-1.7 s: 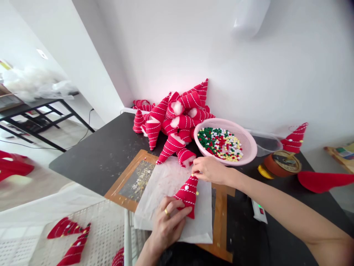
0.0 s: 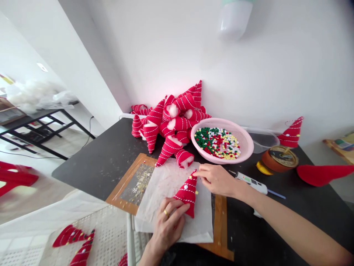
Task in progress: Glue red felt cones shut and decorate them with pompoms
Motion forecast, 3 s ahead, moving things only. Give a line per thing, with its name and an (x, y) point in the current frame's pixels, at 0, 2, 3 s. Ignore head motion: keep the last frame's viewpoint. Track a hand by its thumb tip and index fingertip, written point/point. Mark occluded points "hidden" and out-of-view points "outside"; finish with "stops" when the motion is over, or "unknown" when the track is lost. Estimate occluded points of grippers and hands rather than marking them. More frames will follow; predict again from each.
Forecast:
yellow pompom: (194, 178) (190, 178) (187, 181)
left hand: (180, 211)/(190, 206) (175, 207)/(177, 209) (175, 212)/(173, 217)
right hand: (202, 177)/(193, 178) (242, 137)/(236, 134) (221, 142)/(222, 142)

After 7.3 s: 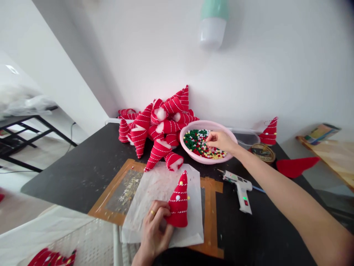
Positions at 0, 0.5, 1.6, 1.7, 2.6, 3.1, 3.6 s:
green pompom: hidden (188, 189) (189, 194) (189, 194) (191, 198) stops
yellow pompom: (181, 183) (181, 183) (184, 185) (184, 186) (188, 189) stops
left hand: (170, 218)/(170, 219) (169, 217)/(170, 219) (173, 221)/(174, 224) (172, 221)/(174, 225) stops
right hand: (206, 145)/(209, 144) (192, 191)/(193, 190) (190, 170)/(184, 171) (188, 171)/(183, 173) (189, 178)/(188, 173) (188, 180)/(186, 170) (183, 174)/(186, 176)

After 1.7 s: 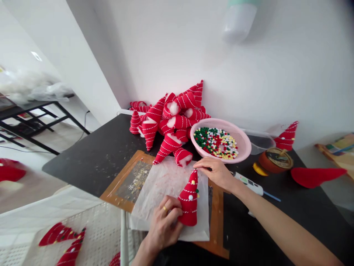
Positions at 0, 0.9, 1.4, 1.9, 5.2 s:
red felt cone with white stitching: (189, 200) (191, 204) (190, 204) (189, 204) (126, 207)
green pompom: (197, 191) (200, 195) (198, 195) (199, 194) (142, 189)
yellow pompom: (193, 183) (196, 186) (195, 187) (195, 185) (138, 176)
left hand: (180, 215)/(182, 219) (180, 218)/(183, 222) (179, 218)/(182, 222) (180, 217)/(183, 222) (123, 219)/(117, 224)
right hand: (198, 168)/(193, 169) (199, 175)/(198, 170) (199, 177)/(197, 167) (193, 170)/(196, 173) (208, 186)/(208, 197)

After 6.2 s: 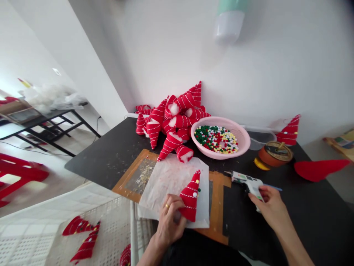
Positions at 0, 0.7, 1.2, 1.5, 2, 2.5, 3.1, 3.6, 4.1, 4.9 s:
white hot glue gun: (249, 181) (246, 183) (231, 186) (229, 186) (230, 187) (230, 188) (232, 191) (248, 185) (261, 183) (259, 181)
yellow pompom: (197, 182) (201, 188) (201, 189) (202, 189) (202, 189) (201, 189) (201, 189) (199, 187) (195, 184) (193, 183)
left hand: (181, 212)/(186, 209) (187, 220)/(195, 219) (188, 223)/(196, 222) (188, 223)/(195, 222) (188, 223)/(196, 222) (188, 223)/(195, 222) (187, 223)/(195, 222) (186, 220)/(191, 219) (180, 216)/(185, 216) (180, 212)/(184, 214)

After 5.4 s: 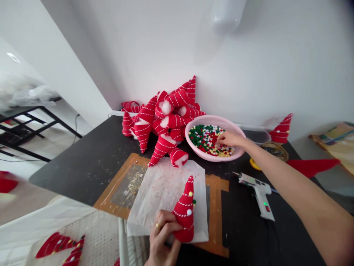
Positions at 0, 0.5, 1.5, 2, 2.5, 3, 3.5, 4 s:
red felt cone with white stitching: (185, 211) (185, 211) (186, 211) (185, 212) (181, 211) (173, 207) (177, 208) (181, 207)
green pompom: (195, 202) (195, 200) (195, 201) (194, 202) (191, 199) (178, 194) (185, 196) (190, 197)
yellow pompom: (190, 194) (191, 192) (191, 193) (191, 192) (187, 188) (174, 185) (181, 187) (187, 187)
left hand: (177, 233)/(181, 233) (175, 227)/(181, 230) (177, 233)/(182, 231) (174, 230)/(179, 230) (171, 223)/(172, 225) (161, 220)/(160, 220) (164, 222)/(166, 220) (167, 222)/(170, 218)
right hand: (216, 142)/(220, 146) (219, 143)/(220, 142) (195, 176)/(191, 176) (197, 182)/(189, 181) (195, 179)/(188, 180) (231, 176)/(218, 171) (266, 199)/(269, 199) (262, 200)/(265, 195)

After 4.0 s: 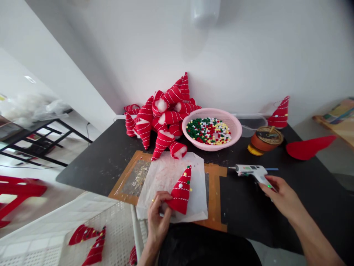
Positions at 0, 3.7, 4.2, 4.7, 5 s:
white hot glue gun: (256, 173) (249, 173) stops
green pompom: (189, 183) hidden (191, 182) (195, 184) (195, 185)
yellow pompom: (185, 174) hidden (188, 173) (193, 176) (193, 177)

